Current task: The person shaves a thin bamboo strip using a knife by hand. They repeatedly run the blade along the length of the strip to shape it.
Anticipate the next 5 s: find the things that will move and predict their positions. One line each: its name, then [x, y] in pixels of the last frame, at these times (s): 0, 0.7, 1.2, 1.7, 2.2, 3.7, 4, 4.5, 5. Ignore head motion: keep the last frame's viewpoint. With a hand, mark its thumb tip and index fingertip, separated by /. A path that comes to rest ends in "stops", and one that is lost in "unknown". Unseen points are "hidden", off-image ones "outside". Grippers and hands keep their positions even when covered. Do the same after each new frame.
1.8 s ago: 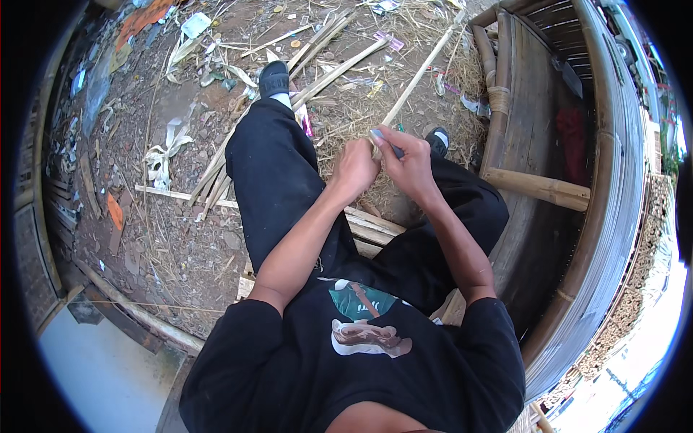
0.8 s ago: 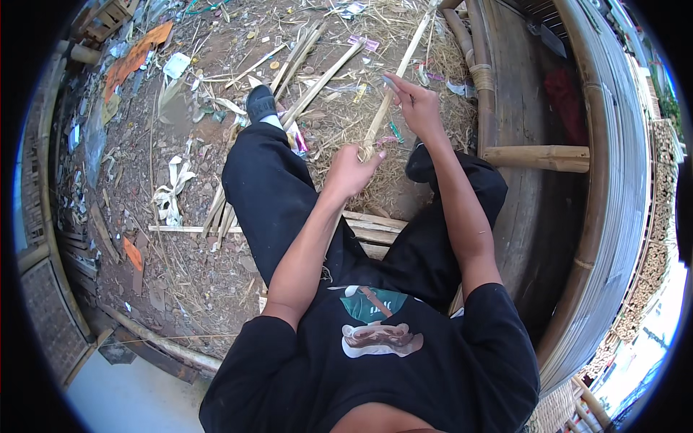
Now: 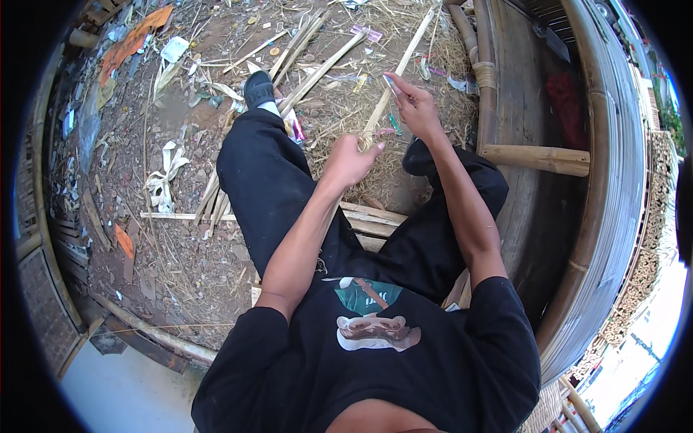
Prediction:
small knife: [393, 87] [391, 80] [382, 94] [387, 93] [396, 77] [391, 115] [380, 134] [378, 145] [396, 93]
left hand: [382, 146]/[367, 153] [382, 142]/[368, 145] [378, 142]/[365, 147] [380, 143]/[370, 145] [382, 145]/[371, 146] [380, 146]/[373, 147] [374, 144]/[370, 145] stops
right hand: [396, 87]/[387, 71] [398, 80]/[388, 61] [381, 105]/[369, 86] [393, 96]/[384, 76] [403, 84]/[394, 64] [382, 105]/[380, 95] [379, 126]/[372, 116] [379, 139]/[369, 127] [397, 99]/[391, 78]

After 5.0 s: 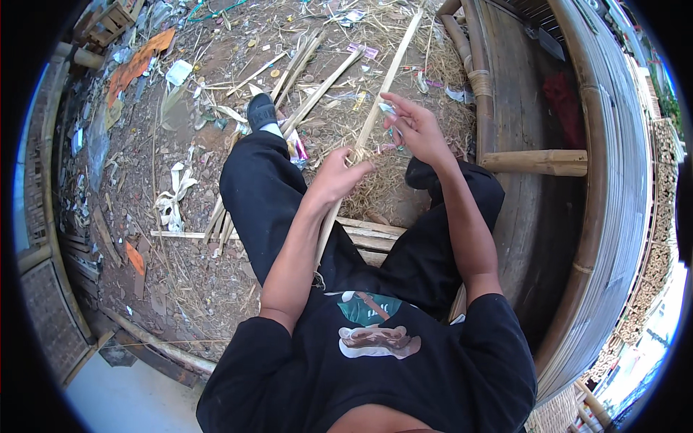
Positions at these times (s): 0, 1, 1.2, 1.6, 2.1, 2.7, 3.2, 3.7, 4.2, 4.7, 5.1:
long thin bamboo strip: [368, 126] [359, 138] [358, 141] [364, 122] [365, 133] [357, 144] [362, 148] [361, 155] [361, 142] [339, 134] [327, 136]
small knife: [389, 109] [367, 124] [367, 128] [355, 142] [377, 106] [359, 129] [368, 136] [369, 143] [364, 163] [384, 134] [369, 113]
left hand: [375, 164]/[369, 158] [364, 164]/[360, 151] [368, 166]/[365, 158] [367, 163]/[361, 160] [371, 168]/[363, 176] [363, 166]/[349, 173] [366, 171]/[353, 176] [366, 171]/[355, 174] [352, 173]/[338, 176] [347, 158]/[331, 171] [318, 158]/[304, 152]
right hand: [391, 115]/[383, 94] [369, 125]/[358, 111] [369, 129]/[358, 113] [363, 140]/[349, 127] [385, 107]/[372, 90] [368, 129]/[352, 114] [370, 138]/[359, 119] [363, 138]/[358, 126] [351, 166]/[342, 156] [374, 147]/[379, 120] [370, 112]/[372, 110]

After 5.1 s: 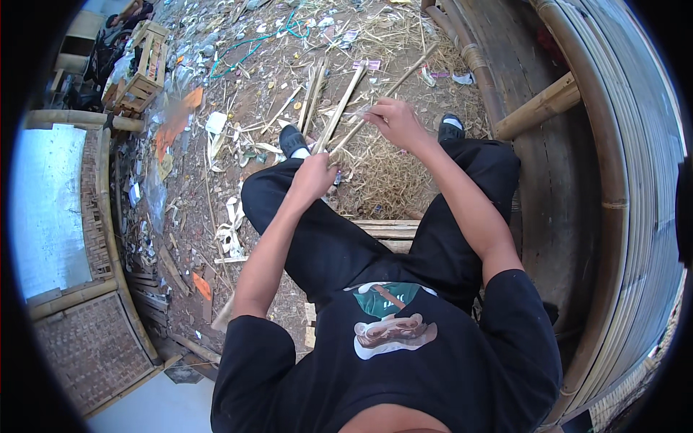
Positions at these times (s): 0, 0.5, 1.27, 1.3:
long thin bamboo strip: [341, 144] [323, 88] [386, 22] [385, 19]
small knife: [367, 115] [356, 108] [395, 45] [394, 42]
left hand: [337, 164]/[326, 162] [298, 75]/[298, 70] outside outside
right hand: [367, 114]/[370, 112] [352, 106]/[349, 98] [382, 39]/[372, 48] [382, 37]/[371, 46]

